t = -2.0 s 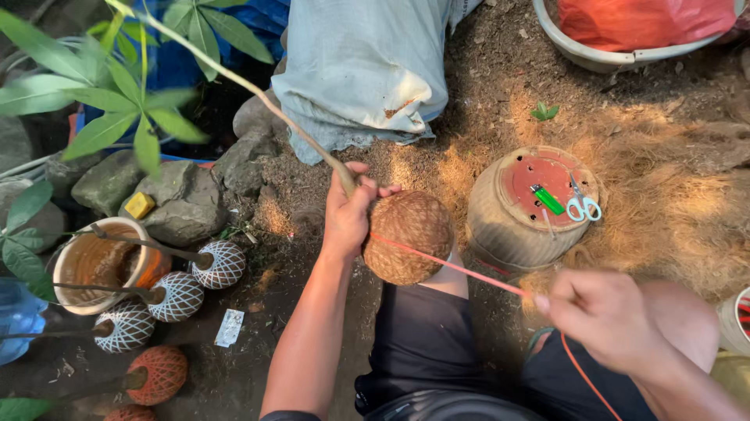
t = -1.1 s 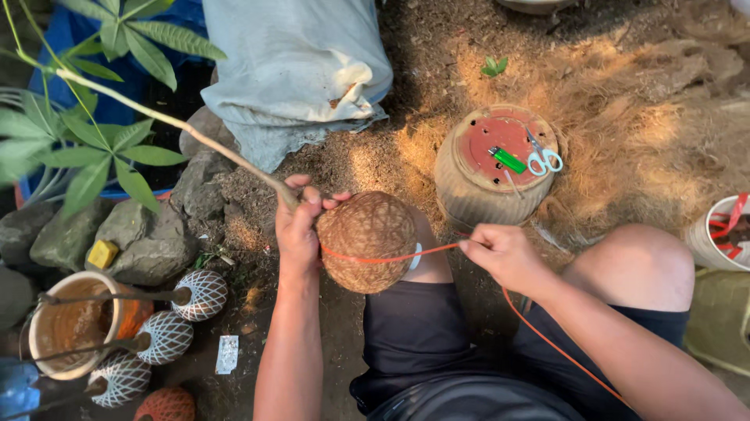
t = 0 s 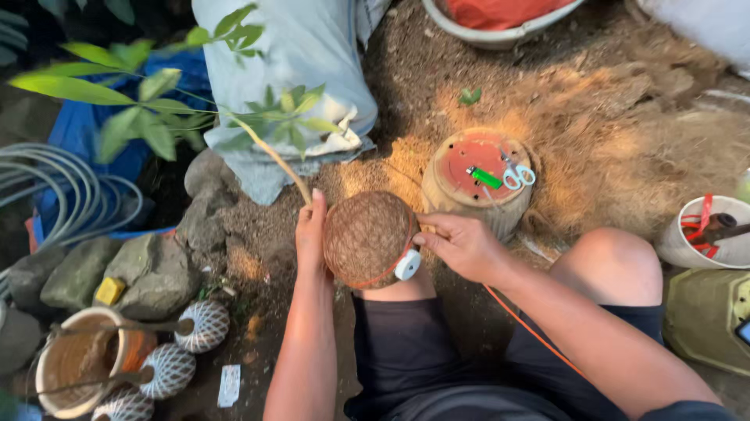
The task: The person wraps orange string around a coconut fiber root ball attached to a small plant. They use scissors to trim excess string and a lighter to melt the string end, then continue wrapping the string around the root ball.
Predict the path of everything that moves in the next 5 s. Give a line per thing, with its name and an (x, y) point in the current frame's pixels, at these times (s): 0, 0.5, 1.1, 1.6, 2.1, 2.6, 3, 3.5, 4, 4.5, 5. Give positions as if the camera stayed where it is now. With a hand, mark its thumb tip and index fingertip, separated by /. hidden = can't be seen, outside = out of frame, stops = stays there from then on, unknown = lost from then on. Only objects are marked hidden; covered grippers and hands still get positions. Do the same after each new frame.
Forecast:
small plant with coconut fiber root ball: (369, 239) (367, 249) (374, 246) (375, 249) (374, 252) (372, 265) (365, 249) (377, 219) (373, 230) (376, 247) (378, 259)
orange string: (492, 295) (510, 310) (570, 316) (568, 302) (543, 277) (504, 261) (518, 288) (544, 316) (526, 294) (517, 267) (536, 307)
left hand: (314, 183)/(320, 192) (384, 250)/(374, 211) (385, 253)/(381, 213) (386, 259)/(384, 219) (385, 269)/(383, 224) (349, 273)/(349, 225) (334, 189)/(347, 182) (373, 159)/(382, 160) (387, 181)/(373, 160) (388, 201)/(380, 172) (382, 189)/(396, 188)
right hand: (420, 237)/(413, 219) (408, 250)/(403, 228) (441, 265)/(465, 266) (450, 252)/(475, 255) (434, 222)/(457, 225) (412, 242)/(400, 230) (406, 243)/(395, 228) (404, 242)/(403, 222) (399, 236)/(412, 231) (401, 215)/(412, 210) (392, 239)/(402, 235)

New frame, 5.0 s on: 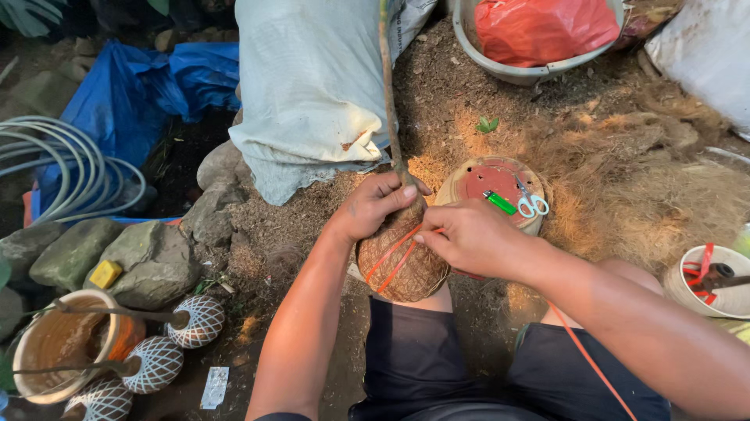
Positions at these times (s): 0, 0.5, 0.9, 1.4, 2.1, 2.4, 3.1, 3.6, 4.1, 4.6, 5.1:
small plant with coconut fiber root ball: (402, 257) (410, 264) (413, 263) (413, 252) (383, 244) (388, 246) (387, 240) (372, 241) (352, 254) (350, 256) (369, 236)
orange string: (562, 322) (556, 294) (546, 273) (507, 270) (469, 302) (484, 315) (488, 314) (489, 321) (494, 318) (481, 312) (514, 293)
left hand: (417, 187)/(428, 188) (417, 202)/(409, 192) (414, 219)/(411, 196) (405, 205)/(416, 195) (375, 197)/(372, 187) (376, 201)/(375, 191) (344, 188)/(350, 181) (336, 186)/(323, 174) (313, 204)/(304, 190) (308, 210)/(300, 193) (325, 181)/(331, 166)
right hand: (421, 239)/(430, 236) (437, 226)/(448, 224) (444, 212)/(454, 216) (446, 221)/(457, 227) (423, 248)/(438, 262) (441, 260)/(455, 275) (420, 253)/(433, 265) (393, 256)/(406, 270) (428, 270)/(440, 281) (406, 261)/(419, 272) (422, 237)/(416, 210)

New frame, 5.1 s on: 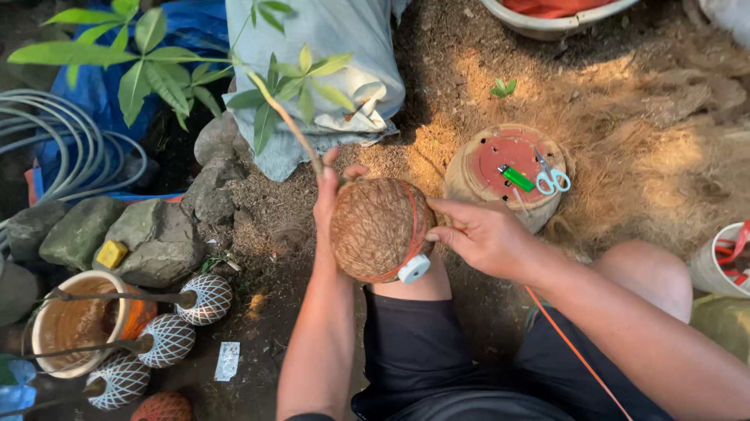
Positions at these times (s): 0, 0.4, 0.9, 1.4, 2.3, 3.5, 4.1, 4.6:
small plant with coconut fiber root ball: (380, 229) (383, 232) (376, 251) (393, 250) (393, 270) (405, 270) (417, 259) (408, 263)
orange string: (536, 301) (574, 347) (577, 319) (570, 316) (547, 338) (519, 263) (525, 266) (534, 274)
left hand: (334, 171)/(341, 153) (367, 175)/(361, 153) (359, 192)/(355, 163) (392, 188)/(402, 161) (411, 214)/(394, 187) (421, 232)/(410, 213) (425, 196)/(435, 193) (403, 229)/(398, 213)
right hand: (436, 235)/(431, 205) (429, 261)/(429, 232) (447, 243)/(450, 237) (440, 246)/(430, 229) (424, 270)/(443, 262) (437, 211)/(443, 211) (447, 213)/(453, 215) (445, 229)/(463, 235)

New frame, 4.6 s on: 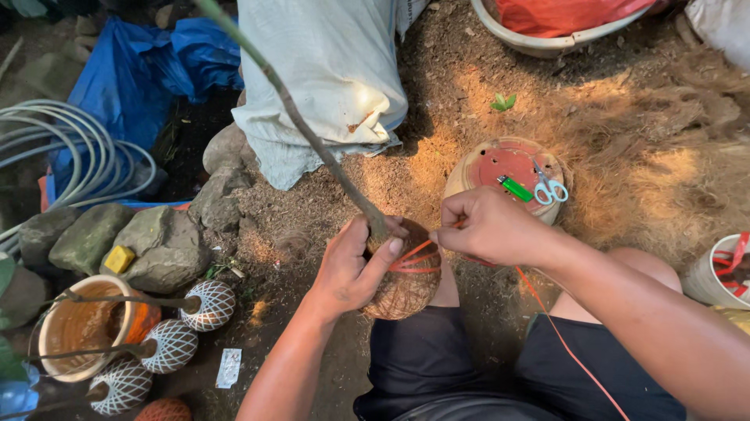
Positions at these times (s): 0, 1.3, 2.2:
small plant with coconut fiber root ball: (401, 274) (385, 249) (369, 254)
orange string: (526, 282) (483, 319) (478, 344)
left hand: (395, 240)/(390, 224) (380, 197)/(361, 168) (348, 207)/(346, 181)
right hand: (438, 238)/(456, 244) (412, 237)/(430, 258) (419, 270)/(438, 290)

